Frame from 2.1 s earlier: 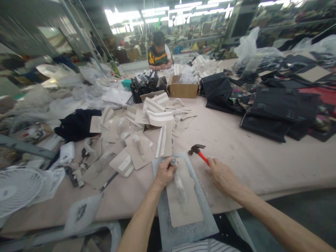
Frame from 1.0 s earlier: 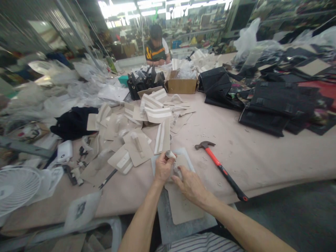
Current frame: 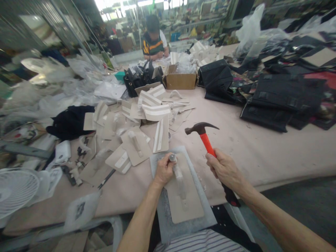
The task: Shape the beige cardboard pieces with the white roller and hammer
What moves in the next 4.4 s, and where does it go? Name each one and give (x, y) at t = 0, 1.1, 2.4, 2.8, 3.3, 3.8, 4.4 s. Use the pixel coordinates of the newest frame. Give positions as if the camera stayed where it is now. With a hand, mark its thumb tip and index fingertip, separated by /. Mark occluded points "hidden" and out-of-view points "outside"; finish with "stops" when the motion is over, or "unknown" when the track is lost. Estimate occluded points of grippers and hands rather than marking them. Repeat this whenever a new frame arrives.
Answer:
red and black claw hammer: (214, 158) (214, 165) (218, 166) (218, 166) (218, 166) (219, 166) (200, 164)
small white roller: (173, 159) (173, 160) (163, 164) (148, 166) (169, 155) (170, 156) (172, 160)
beige cardboard piece with handle: (162, 134) (162, 134) (160, 135) (170, 164) (181, 190) stops
left hand: (175, 161)/(176, 159) (176, 163)/(177, 160) (166, 165)/(166, 162) (153, 165)/(153, 163) (173, 157)/(171, 154) (174, 159)/(174, 156) (174, 162)/(176, 159)
right hand: (206, 156)/(209, 162) (197, 163)/(199, 157) (158, 126)/(161, 128) (177, 157)/(171, 158) (193, 177)/(184, 178) (214, 163)/(214, 161) (199, 164)/(204, 169)

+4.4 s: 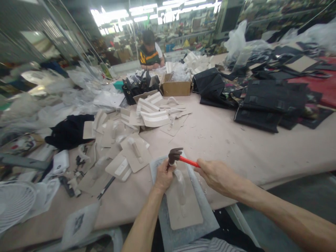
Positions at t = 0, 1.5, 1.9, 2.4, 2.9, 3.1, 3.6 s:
red and black claw hammer: (198, 165) (219, 169) (219, 169) (217, 167) (216, 171) (210, 161) (220, 131)
small white roller: (172, 163) (135, 152) (164, 159) (169, 160) (170, 162) stops
beige cardboard piece with handle: (183, 195) (186, 187) (180, 198) (182, 194) stops
left hand: (174, 165)/(176, 163) (142, 152)/(139, 150) (169, 159)/(167, 158) (172, 162)/(172, 160) (173, 164)/(174, 161) stops
right hand: (197, 166)/(203, 170) (184, 178)/(178, 178) (180, 186)/(168, 189) (207, 166)/(203, 160) (209, 166)/(210, 166) (202, 160)/(204, 164) (205, 153)/(203, 153)

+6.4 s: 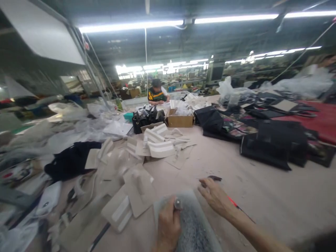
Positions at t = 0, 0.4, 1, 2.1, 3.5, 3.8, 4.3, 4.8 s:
red and black claw hammer: (234, 204) (234, 204) (234, 204) (237, 209) (219, 213) (230, 209) (235, 213) (235, 213)
small white roller: (177, 204) (186, 205) (175, 203) (180, 203) (183, 206) (183, 206) (161, 197) (176, 204)
beige cardboard piece with handle: (179, 155) (180, 154) (201, 192) outside outside outside outside outside
left hand: (177, 207)/(181, 202) (180, 207)/(185, 200) (174, 203)/(175, 198) (185, 206)/(184, 202) (186, 211)/(188, 208) (187, 211)/(187, 203) (167, 194)/(162, 193) (182, 205)/(179, 201)
right hand: (201, 185)/(198, 182) (179, 153)/(182, 147) (197, 179)/(192, 173) (235, 210)/(238, 205) (218, 220)/(224, 226) (225, 209)/(225, 209) (195, 234)/(192, 233) (188, 235)/(189, 220)

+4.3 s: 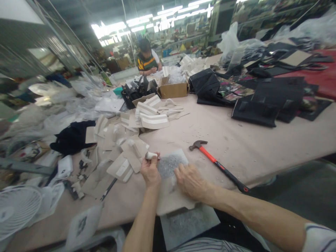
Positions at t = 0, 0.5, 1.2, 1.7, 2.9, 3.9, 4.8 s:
red and black claw hammer: (217, 164) (217, 164) (217, 164) (215, 162) hidden (200, 154) (200, 154)
small white roller: (152, 156) (166, 160) (164, 162) (164, 163) (168, 164) (151, 165) (162, 165)
beige cardboard piece with handle: (177, 193) (184, 194) (179, 193) (181, 193) (181, 193) (183, 171) hidden
left hand: (156, 153)/(153, 153) (170, 160)/(168, 158) (168, 163)/(167, 160) (168, 163)/(168, 161) (170, 167)/(172, 163) (157, 163)/(156, 162) (165, 170)/(166, 165)
right hand: (180, 177)/(178, 177) (175, 179)/(177, 170) (173, 185)/(170, 173) (212, 162)/(214, 159) unknown

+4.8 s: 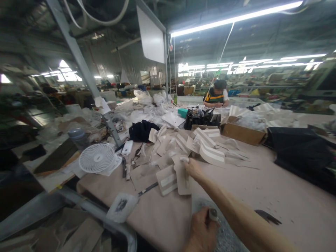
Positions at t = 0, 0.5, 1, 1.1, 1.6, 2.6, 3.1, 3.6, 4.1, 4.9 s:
red and black claw hammer: (281, 235) (281, 235) (281, 235) (281, 235) outside outside outside outside stops
small white roller: (212, 216) (196, 208) (220, 215) (220, 215) (220, 216) (222, 225) (225, 225) (225, 223) (205, 186) (225, 215)
beige cardboard piece with handle: (183, 174) outside outside outside outside outside outside outside outside outside
left hand: (214, 224)/(217, 219) (202, 210)/(196, 203) (228, 221)/(221, 213) (228, 222)/(222, 215) (227, 222)/(222, 216) (226, 229)/(229, 225) (226, 230)/(230, 225) (226, 230)/(230, 225) (215, 196)/(208, 189) (233, 222)/(230, 217)
right hand: (187, 160)/(187, 157) (239, 244)/(233, 224) outside/(227, 240) outside/(249, 245) outside outside outside outside/(248, 242) outside/(239, 244) outside/(229, 244)

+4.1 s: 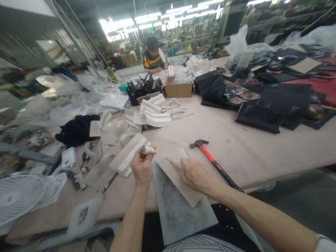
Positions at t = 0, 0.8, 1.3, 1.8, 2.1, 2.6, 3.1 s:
red and black claw hammer: (215, 163) (215, 163) (215, 164) (211, 167) (211, 168) (209, 167) (206, 154)
small white roller: (148, 150) (173, 158) (170, 158) (172, 156) (171, 157) (173, 158) (174, 160)
beige cardboard piece with handle: (180, 178) (185, 189) stops
left hand: (156, 152)/(153, 149) (177, 160)/(176, 158) (174, 158)/(174, 156) (175, 158)/(174, 156) (175, 158)/(174, 157) (175, 160)/(176, 157) (175, 162)/(178, 160)
right hand: (183, 174)/(183, 170) (178, 182)/(178, 174) (213, 166)/(216, 165) (205, 167)/(208, 167) (204, 168)/(207, 167) (203, 163)/(206, 167) (206, 156)/(211, 161)

